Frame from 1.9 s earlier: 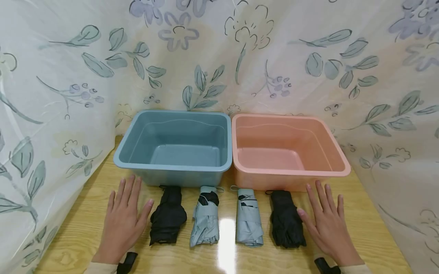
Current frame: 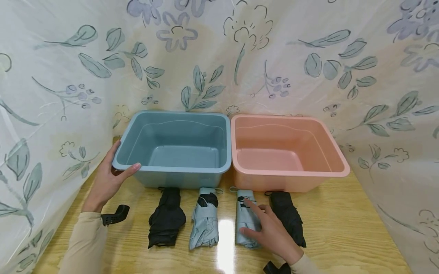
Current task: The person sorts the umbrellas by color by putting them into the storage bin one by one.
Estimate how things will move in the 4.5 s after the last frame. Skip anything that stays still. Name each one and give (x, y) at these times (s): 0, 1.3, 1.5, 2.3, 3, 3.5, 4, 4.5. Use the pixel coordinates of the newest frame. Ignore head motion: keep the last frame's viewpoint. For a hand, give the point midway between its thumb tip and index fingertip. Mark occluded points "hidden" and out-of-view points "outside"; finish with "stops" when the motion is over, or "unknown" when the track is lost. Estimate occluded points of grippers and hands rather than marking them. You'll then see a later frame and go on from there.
light blue folded umbrella: (247, 218) (251, 212) (249, 211) (191, 159) (155, 136) (147, 139) (143, 143) (146, 148)
right hand: (243, 215) (243, 211) (242, 208) (184, 155) (149, 127) (142, 132) (139, 135) (139, 140)

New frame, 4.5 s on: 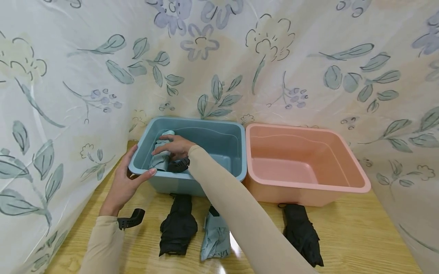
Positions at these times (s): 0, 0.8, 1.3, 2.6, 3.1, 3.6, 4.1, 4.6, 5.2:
light blue folded umbrella: (162, 152) (164, 159) stops
light blue folded umbrella with black band: (216, 231) (216, 231) (216, 231) (216, 231) (216, 231) (218, 228) (216, 231) (222, 239) (216, 217)
right hand: (156, 145) (158, 146) (161, 143) (215, 197) (220, 219) (212, 222) (209, 228) (216, 231) (211, 205)

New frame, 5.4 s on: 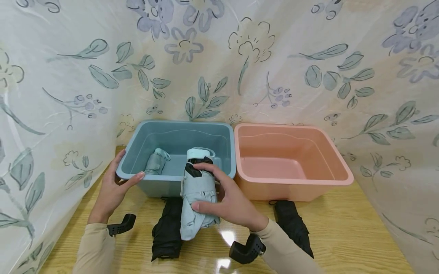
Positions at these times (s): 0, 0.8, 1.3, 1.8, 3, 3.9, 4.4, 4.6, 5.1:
light blue folded umbrella with black band: (200, 193) (171, 146) (165, 149) (167, 155) (164, 163) stops
right hand: (193, 184) (165, 137) (160, 141) (161, 149) (159, 154) (174, 144) (204, 162) (222, 175) (278, 204)

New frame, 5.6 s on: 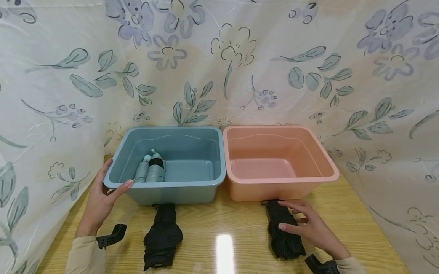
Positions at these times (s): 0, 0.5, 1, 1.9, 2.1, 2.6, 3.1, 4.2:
black folded umbrella: (283, 230) (282, 228) (276, 229) (271, 223) (274, 201) (261, 145) (249, 149) (239, 161)
right hand: (281, 213) (273, 220) (267, 223) (268, 216) (270, 193) (257, 138) (241, 144) (231, 160)

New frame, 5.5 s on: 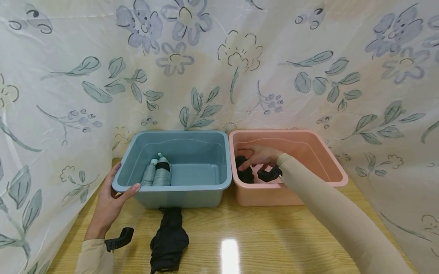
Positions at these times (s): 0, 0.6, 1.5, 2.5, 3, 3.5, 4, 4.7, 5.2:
black folded umbrella: (169, 241) (169, 241) (169, 241) (167, 240) (165, 241) (167, 249) (180, 248) (210, 246) (243, 213)
right hand: (237, 162) (246, 153) (213, 209) (162, 226) (155, 235) (156, 247) (171, 242) (199, 234) (232, 200)

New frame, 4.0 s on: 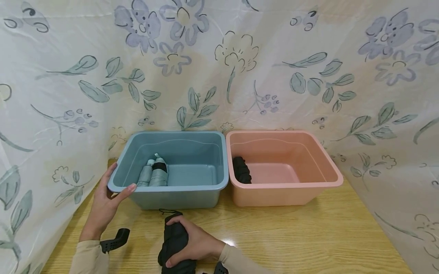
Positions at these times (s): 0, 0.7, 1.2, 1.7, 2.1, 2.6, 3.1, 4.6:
black folded umbrella: (177, 248) (208, 244) (240, 211) (268, 168) (270, 155) (262, 165) (260, 168) (258, 174)
right hand: (168, 242) (197, 232) (230, 197) (258, 157) (260, 146) (252, 158) (252, 163) unknown

